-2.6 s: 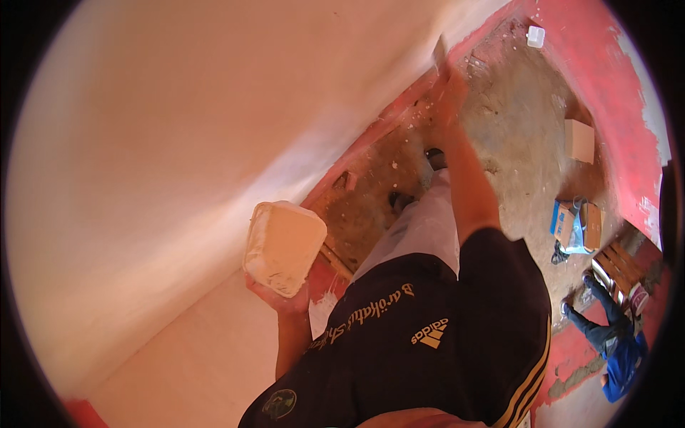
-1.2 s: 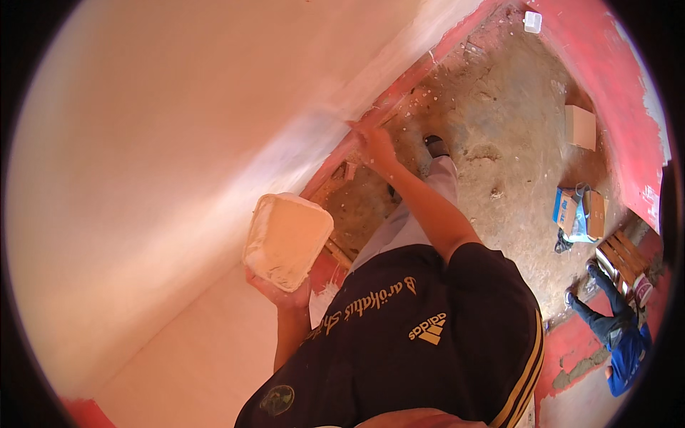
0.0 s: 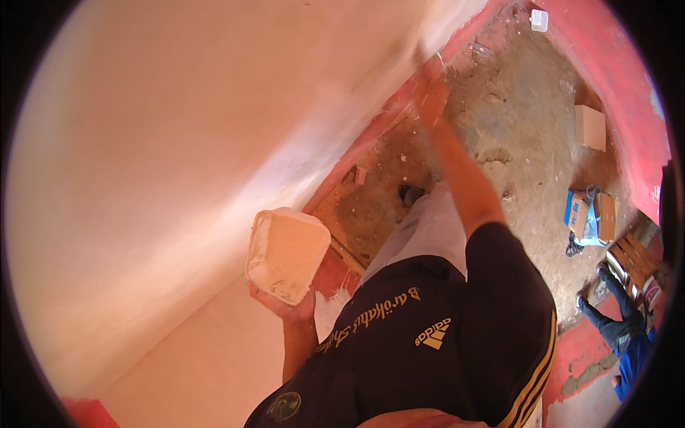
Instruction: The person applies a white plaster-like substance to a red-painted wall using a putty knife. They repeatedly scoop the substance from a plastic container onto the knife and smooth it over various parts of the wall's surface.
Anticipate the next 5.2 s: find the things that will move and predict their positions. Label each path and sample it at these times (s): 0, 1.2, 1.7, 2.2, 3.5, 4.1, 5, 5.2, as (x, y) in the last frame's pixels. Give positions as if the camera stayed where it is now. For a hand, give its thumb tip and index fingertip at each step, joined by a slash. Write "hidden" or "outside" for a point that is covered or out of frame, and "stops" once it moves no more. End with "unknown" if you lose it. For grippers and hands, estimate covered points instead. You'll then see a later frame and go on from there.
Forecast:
rectangular plastic plaster container: (287, 255) (299, 260) (277, 320) (255, 359) (332, 406) (311, 400) (313, 424) (311, 427)
red-handled putty knife: (421, 62) (441, 47) (340, 235) (335, 308) outside outside outside outside
left hand: (249, 276)/(263, 246) (261, 284)/(270, 258) (244, 345)/(253, 318) (227, 369)/(232, 350) (285, 402)/(300, 385) (280, 400)/(285, 381) (279, 419)/(285, 406) (280, 422)/(287, 411)
right hand: (416, 71)/(419, 68) (430, 69)/(428, 63) (354, 226)/(353, 216) (384, 333)/(388, 318) outside outside outside outside

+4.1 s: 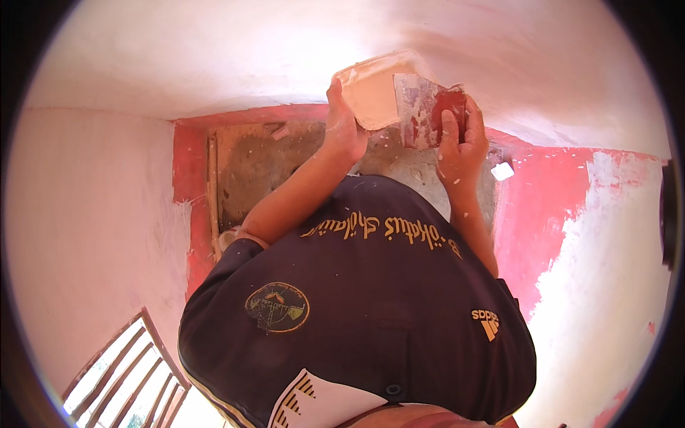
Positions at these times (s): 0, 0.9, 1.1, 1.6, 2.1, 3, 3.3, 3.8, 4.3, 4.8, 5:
rectangular plastic plaster container: (382, 91) (290, 146) (253, 166) (217, 153) (231, 144) (242, 125) (272, 127) (318, 73) (275, 47) (194, 62) (178, 62)
red-handled putty knife: (428, 111) (282, 144) (239, 163) (205, 157) (220, 141) (270, 122) (382, 109) (502, 72) outside outside (407, 11)
left hand: (334, 78)/(367, 70) (238, 121)/(275, 108) (205, 143)/(241, 129) (180, 134)/(210, 122) (193, 121)/(226, 115) (204, 114)/(233, 105) (217, 113)/(254, 106) (255, 61)/(287, 50) (218, 44)/(248, 36) (154, 66)/(175, 56) (152, 73)/(160, 58)
right hand: (450, 113)/(460, 95) (290, 127)/(277, 106) (237, 151)/(229, 133) (202, 152)/(194, 140) (214, 132)/(215, 119) (270, 101)/(272, 96) (404, 112)/(408, 99) (501, 76)/(504, 79) (392, 3)/outside outside (395, 13)/(397, 17)

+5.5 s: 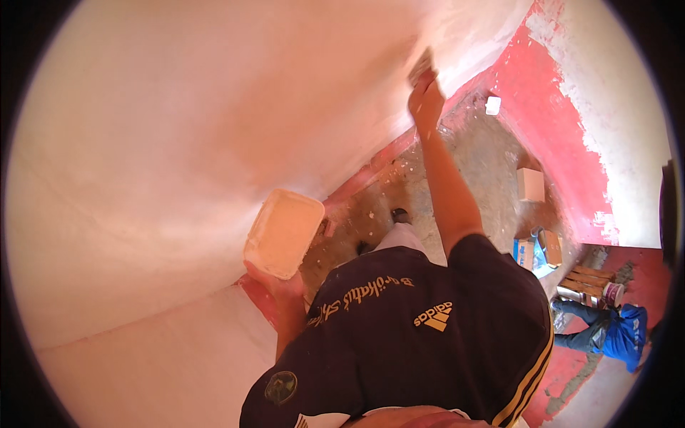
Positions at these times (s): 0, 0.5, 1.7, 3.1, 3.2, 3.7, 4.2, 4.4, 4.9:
rectangular plastic plaster container: (285, 233) (286, 227) (329, 194) (320, 206) (324, 201) (317, 200) (329, 193) (329, 187) (388, 162)
red-handled putty knife: (422, 70) (435, 57) (441, 95) (312, 208) (315, 204) (313, 207) (321, 193) (315, 173) (376, 151)
left hand: (271, 256)/(252, 243) (253, 252)/(259, 229) (274, 218)/(293, 190) (272, 210)/(299, 186) (274, 202)/(302, 180) (279, 196)/(291, 182) (279, 188)/(308, 173) (279, 178)/(309, 163) (345, 160)/(364, 146)
right hand: (395, 89)/(396, 66) (426, 66)/(426, 65) (448, 103)/(442, 102) (318, 194)/(299, 193) (323, 192)/(303, 190) (319, 198)/(296, 199) (322, 187)/(303, 180) (322, 165)/(298, 160) (394, 152)/(370, 154)

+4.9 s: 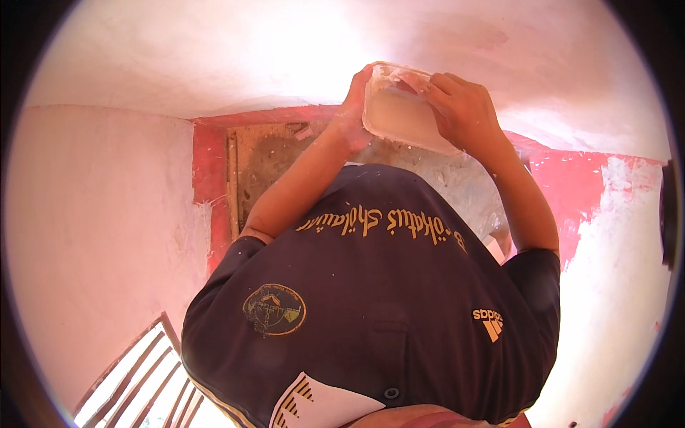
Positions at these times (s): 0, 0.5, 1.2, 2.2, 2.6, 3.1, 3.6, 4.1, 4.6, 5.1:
rectangular plastic plaster container: (411, 108) (418, 118) (317, 111) (265, 75) (264, 81) (274, 82) (270, 75) (284, 81) (331, 81) (340, 92)
red-handled putty knife: (412, 83) (421, 113) (312, 94) (237, 78) (233, 59) (273, 42) (293, 67) (307, 62) (426, 50) (521, 72)
left hand: (368, 66)/(401, 71) (375, 77)/(405, 83) (281, 80)/(309, 78) (215, 62)/(247, 50) (208, 64)/(245, 51) (218, 64)/(257, 54) (226, 65)/(259, 58) (242, 60)/(282, 59) (280, 56)/(317, 58) (290, 67)/(322, 67)
right hand: (429, 103)/(402, 79) (439, 121)/(419, 98) (327, 91)/(307, 74) (265, 77)/(229, 69) (254, 46)/(227, 33) (286, 32)/(288, 5) (307, 71)/(326, 50) (324, 63)/(342, 53) (444, 75)/(445, 63) (528, 80)/(525, 72)

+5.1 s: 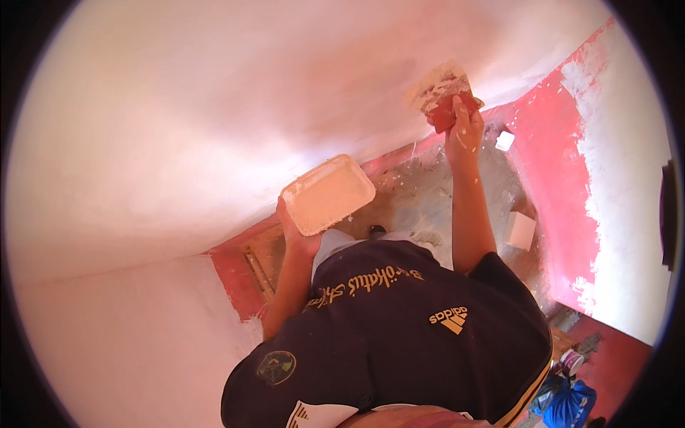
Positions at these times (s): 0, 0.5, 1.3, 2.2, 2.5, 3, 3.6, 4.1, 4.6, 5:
rectangular plastic plaster container: (327, 195) (324, 179) hidden (240, 207) (249, 202) (245, 208) (240, 204) (225, 214) (218, 228) (222, 226)
red-handled putty knife: (444, 97) (435, 26) (348, 84) (346, 94) (385, 53) (343, 80) (310, 97) (301, 127) (285, 128) (307, 89)
left hand: (282, 195)/(305, 182) (275, 176)/(294, 164) unknown
right hand: (452, 101)/(447, 95) (419, 43)/(425, 38) (355, 82)/(358, 84) (355, 93)/(358, 91) (360, 76)/(366, 71) (341, 98)/(346, 98) (317, 109)/(321, 107) (319, 127)/(326, 120) (310, 130)/(314, 124) (306, 109)/(313, 105)

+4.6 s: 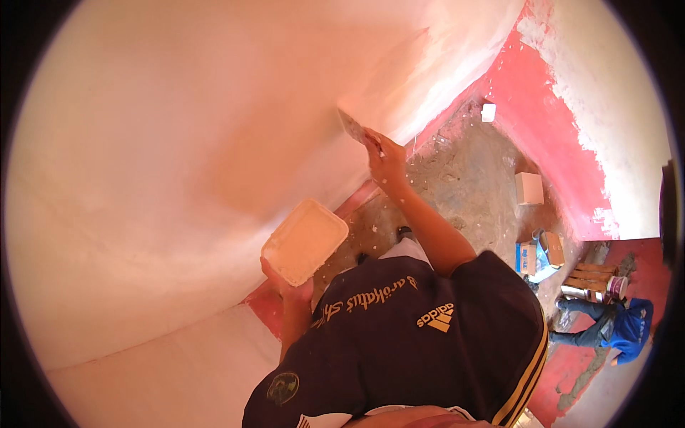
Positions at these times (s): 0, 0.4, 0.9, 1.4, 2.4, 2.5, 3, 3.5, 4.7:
rectangular plastic plaster container: (305, 242) (304, 242) (302, 247) (313, 227) (299, 235) (298, 238) (294, 249) (292, 260) (330, 242)
red-handled putty knife: (354, 127) (368, 88) (352, 107) (399, 50) (360, 94) (341, 136) (339, 138) (337, 131) (410, 59)
left hand: (262, 257)/(277, 231) (262, 254)/(278, 234) (260, 263)/(277, 240) (269, 243)/(287, 222) (256, 250)/(275, 229) (255, 256)/(273, 232) (253, 266)/(268, 244) (253, 277)/(266, 252) (285, 261)/(299, 237)
right hand: (380, 124)/(380, 119) (374, 105)/(375, 102) (372, 117)/(369, 113) (394, 73)/(394, 60) (367, 113)/(368, 101) (361, 143)/(359, 128) (354, 145)/(355, 132) (360, 134)/(358, 128) (407, 82)/(406, 80)

